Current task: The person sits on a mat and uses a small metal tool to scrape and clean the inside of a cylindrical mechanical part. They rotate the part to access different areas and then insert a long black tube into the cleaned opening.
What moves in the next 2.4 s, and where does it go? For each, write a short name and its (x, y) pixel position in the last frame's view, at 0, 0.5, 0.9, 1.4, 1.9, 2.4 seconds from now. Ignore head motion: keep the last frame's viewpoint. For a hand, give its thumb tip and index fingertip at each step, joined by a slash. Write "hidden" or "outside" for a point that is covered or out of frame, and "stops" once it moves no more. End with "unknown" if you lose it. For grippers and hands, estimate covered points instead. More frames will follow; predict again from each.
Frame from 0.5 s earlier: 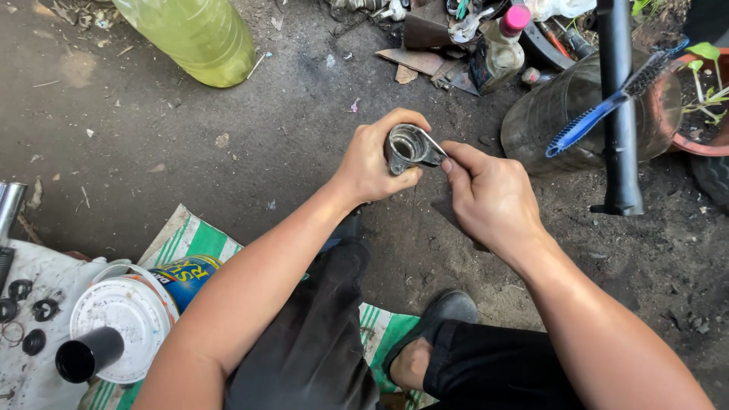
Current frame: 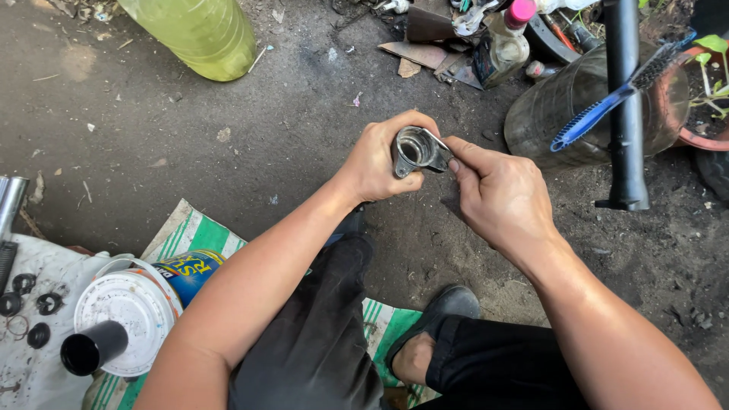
thin metal scraping tool: (445, 149) (452, 150) (453, 152) (453, 153) stops
left hand: (417, 176)/(436, 136) (421, 179)/(445, 141) (422, 188)/(448, 148) (420, 191)/(446, 151) (417, 190)/(445, 149) (418, 197)/(445, 158)
right hand: (460, 165)/(445, 138) (467, 163)/(450, 147) (470, 164)/(452, 150) (469, 165)/(454, 149) stops

